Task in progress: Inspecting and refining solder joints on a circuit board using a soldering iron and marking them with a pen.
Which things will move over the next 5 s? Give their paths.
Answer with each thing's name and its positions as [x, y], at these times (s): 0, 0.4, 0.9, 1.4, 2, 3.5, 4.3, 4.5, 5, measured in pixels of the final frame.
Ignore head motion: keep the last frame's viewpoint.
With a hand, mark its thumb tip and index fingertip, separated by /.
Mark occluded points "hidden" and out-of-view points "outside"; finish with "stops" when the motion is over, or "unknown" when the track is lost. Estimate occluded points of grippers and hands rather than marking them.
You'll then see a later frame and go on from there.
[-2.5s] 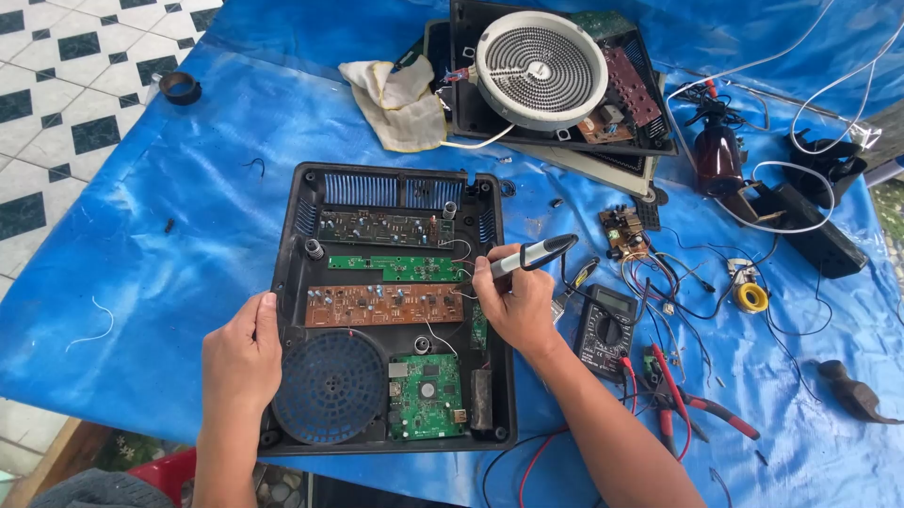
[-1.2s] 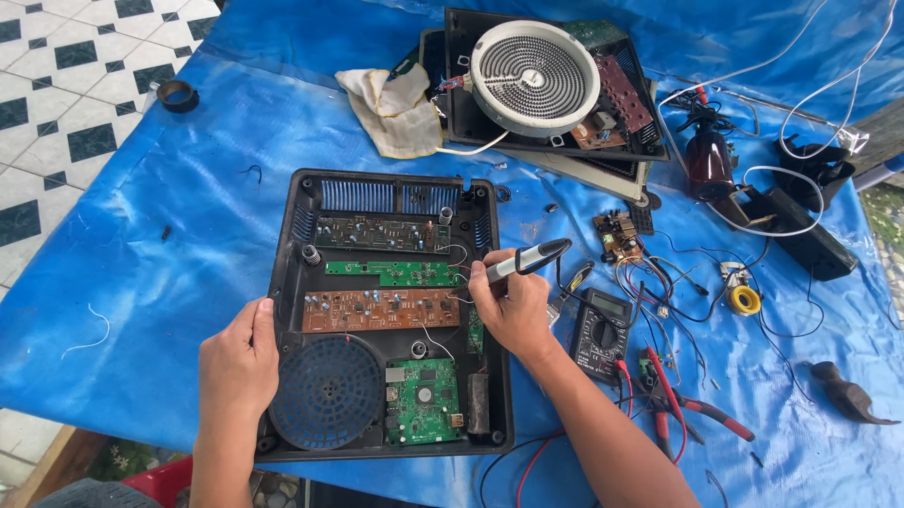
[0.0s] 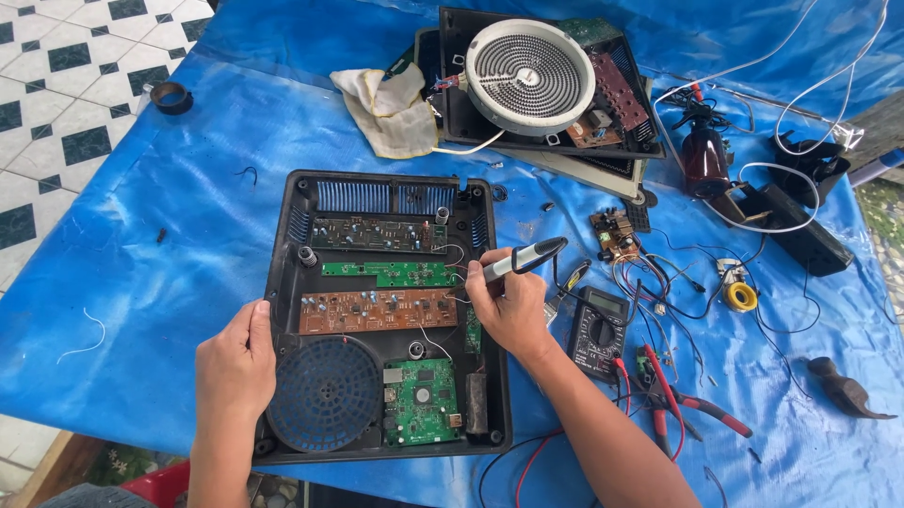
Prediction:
white and gray soldering iron: [506, 265] [507, 265] [506, 264] [505, 265] [505, 266] [501, 268] [477, 280] stops
right hand: [473, 267]/[481, 278] [474, 267]/[484, 279] [473, 267]/[483, 278] [474, 268]/[482, 277] [472, 268]/[480, 277] [473, 265]/[473, 275] [440, 285]/[444, 288] stops

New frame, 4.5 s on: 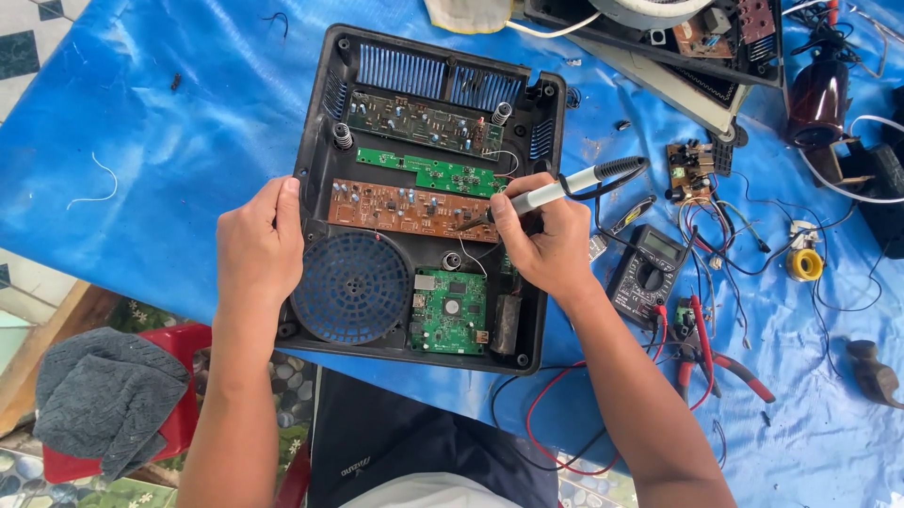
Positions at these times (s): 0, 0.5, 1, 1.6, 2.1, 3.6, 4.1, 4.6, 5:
white and gray soldering iron: [544, 195] [544, 196] [549, 197] [596, 187] [484, 268] [367, 284] [360, 289] stops
left hand: [287, 183]/[301, 189] [288, 183]/[300, 188] [280, 178]/[291, 176] [353, 216]/[364, 202] [458, 242]/[465, 270] [367, 259]/[367, 301] [362, 267]/[359, 305] stops
right hand: [500, 193]/[504, 198] [499, 194]/[501, 198] [504, 193]/[505, 197] [544, 181]/[542, 184] [470, 234]/[458, 222] [458, 266]/[461, 262] [466, 263]/[453, 256] [468, 252]/[456, 251] [471, 255]/[464, 236]

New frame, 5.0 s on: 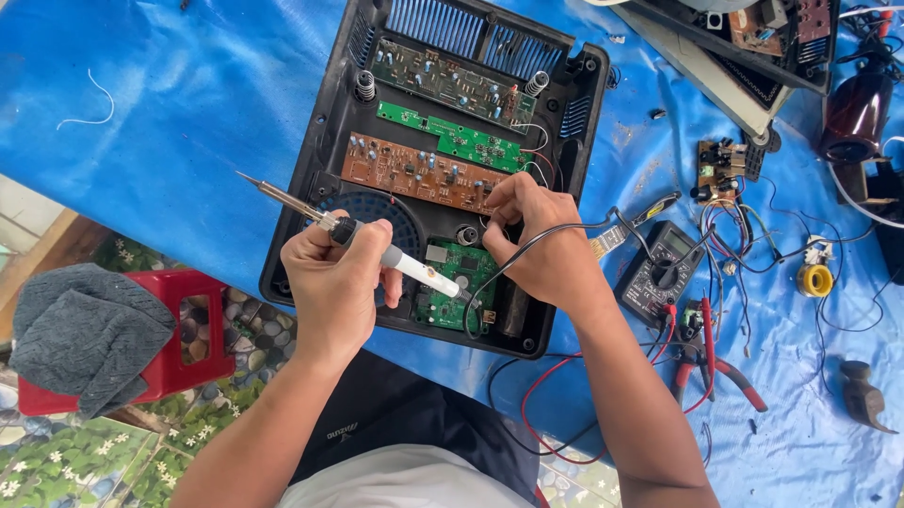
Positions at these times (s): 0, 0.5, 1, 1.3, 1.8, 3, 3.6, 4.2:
white and gray soldering iron: [381, 251] [382, 249] [386, 249] [387, 242] [441, 227] [606, 255] [616, 193] [593, 196]
left hand: [390, 231]/[386, 270] [388, 224]/[393, 262] [393, 223]/[395, 263] [392, 214]/[383, 255] [443, 180]/[429, 232] [549, 255]/[515, 233] [276, 158]/[266, 126] [292, 165]/[301, 206]
right hand: [495, 230]/[490, 210] [485, 222]/[494, 211] [478, 220]/[492, 219] [483, 214]/[495, 204] [448, 271]/[448, 242] [612, 230]/[634, 251] [577, 181]/[577, 184] [556, 180]/[553, 186]

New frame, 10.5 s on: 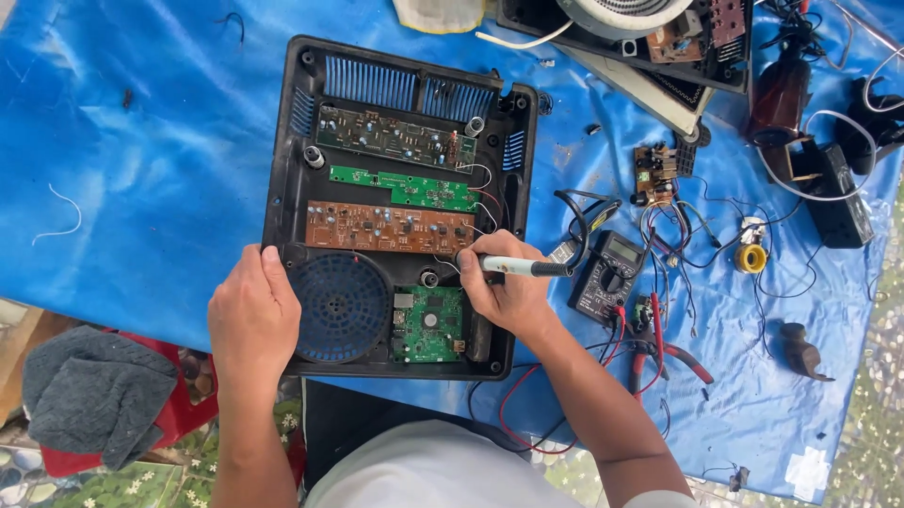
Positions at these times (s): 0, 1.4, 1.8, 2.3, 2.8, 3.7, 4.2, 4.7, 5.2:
white and gray soldering iron: [501, 264] [568, 190] [553, 183] stops
right hand: [464, 247]/[471, 251] [546, 174]/[545, 169] [526, 166]/[526, 160] [519, 165]/[520, 161] [516, 166]/[517, 162] [514, 174]/[517, 167] stops

